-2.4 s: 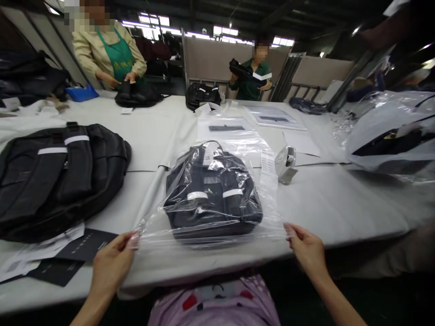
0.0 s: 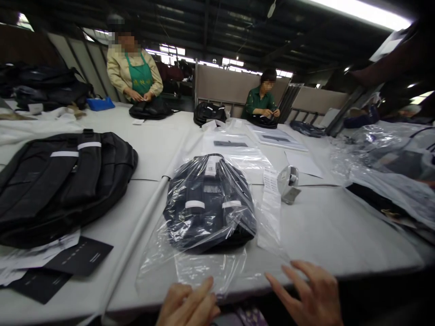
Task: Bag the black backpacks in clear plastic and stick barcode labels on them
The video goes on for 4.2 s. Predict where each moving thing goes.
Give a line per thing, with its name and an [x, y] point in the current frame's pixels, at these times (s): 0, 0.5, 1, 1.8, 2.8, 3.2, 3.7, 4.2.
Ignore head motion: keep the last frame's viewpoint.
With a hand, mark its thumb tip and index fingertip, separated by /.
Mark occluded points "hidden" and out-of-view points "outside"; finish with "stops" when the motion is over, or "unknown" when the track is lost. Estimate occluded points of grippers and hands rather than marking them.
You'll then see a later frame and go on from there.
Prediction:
left hand: [212, 296]/[213, 287] [130, 291]/[148, 271] unknown
right hand: [269, 269]/[273, 256] [296, 266]/[286, 254] [277, 238]/[273, 226] [241, 251]/[233, 249] [247, 262]/[240, 261] [249, 274]/[241, 264] [251, 259]/[245, 260] [251, 266]/[245, 263]

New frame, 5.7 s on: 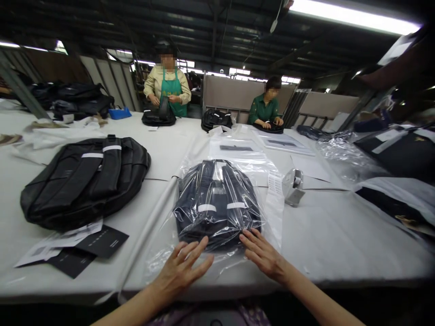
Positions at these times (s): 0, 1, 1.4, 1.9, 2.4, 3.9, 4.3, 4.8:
left hand: [200, 265]/[208, 258] [205, 214]/[201, 226] [202, 219]/[221, 212] [206, 223]/[231, 219] [203, 223]/[233, 219] [161, 268]/[171, 245] [161, 221]/[164, 228] [204, 235]/[207, 231]
right hand: [249, 256]/[246, 255] [241, 218]/[242, 229] [238, 217]/[242, 229] [271, 259]/[268, 222] [274, 220]/[275, 232] [218, 220]/[218, 225] [216, 217]/[217, 223] [214, 216]/[216, 221]

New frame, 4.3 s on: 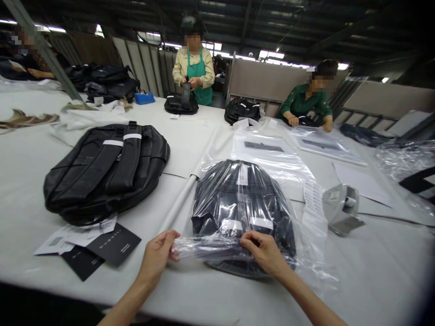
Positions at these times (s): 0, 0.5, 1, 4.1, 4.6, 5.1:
left hand: [177, 233]/[179, 240] [232, 276]/[237, 273] [260, 268]/[273, 257] unknown
right hand: [243, 240]/[243, 248] [240, 237]/[242, 243] [258, 214]/[253, 222] [351, 235]/[355, 245] [299, 249]/[295, 259] [270, 240]/[276, 234]

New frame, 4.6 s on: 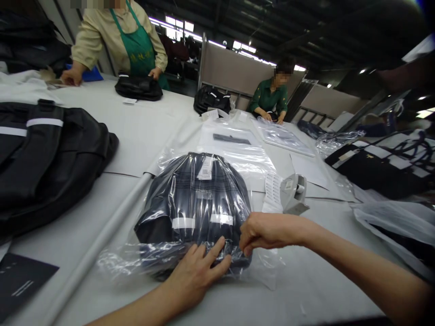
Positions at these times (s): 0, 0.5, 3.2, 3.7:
black backpack in clear plastic bag: [197, 213] [197, 214] hidden [205, 217]
right hand: [247, 251]/[243, 264] [227, 240]/[233, 232] [306, 202]/[306, 206] [288, 215]/[288, 218]

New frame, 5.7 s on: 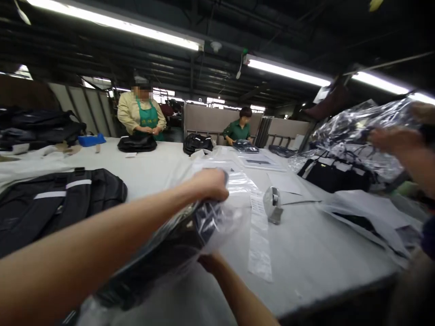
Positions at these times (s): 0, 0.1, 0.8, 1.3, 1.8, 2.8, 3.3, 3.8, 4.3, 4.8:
black backpack in clear plastic bag: hidden [168, 246] [193, 221] [208, 206] [208, 206] [208, 206] [208, 206] [181, 239] [180, 237] [179, 235]
small white barcode label: hidden hidden hidden hidden hidden [271, 222] [247, 209] [195, 216] [193, 222] [194, 221]

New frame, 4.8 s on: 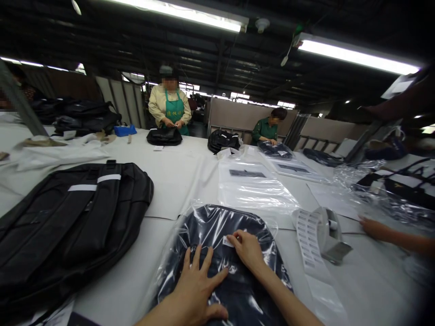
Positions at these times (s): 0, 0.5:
black backpack in clear plastic bag: [221, 273] [226, 261]
left hand: [232, 316]/[230, 268] [225, 207]/[218, 207]
right hand: [228, 239]/[231, 244] [242, 216]/[239, 209]

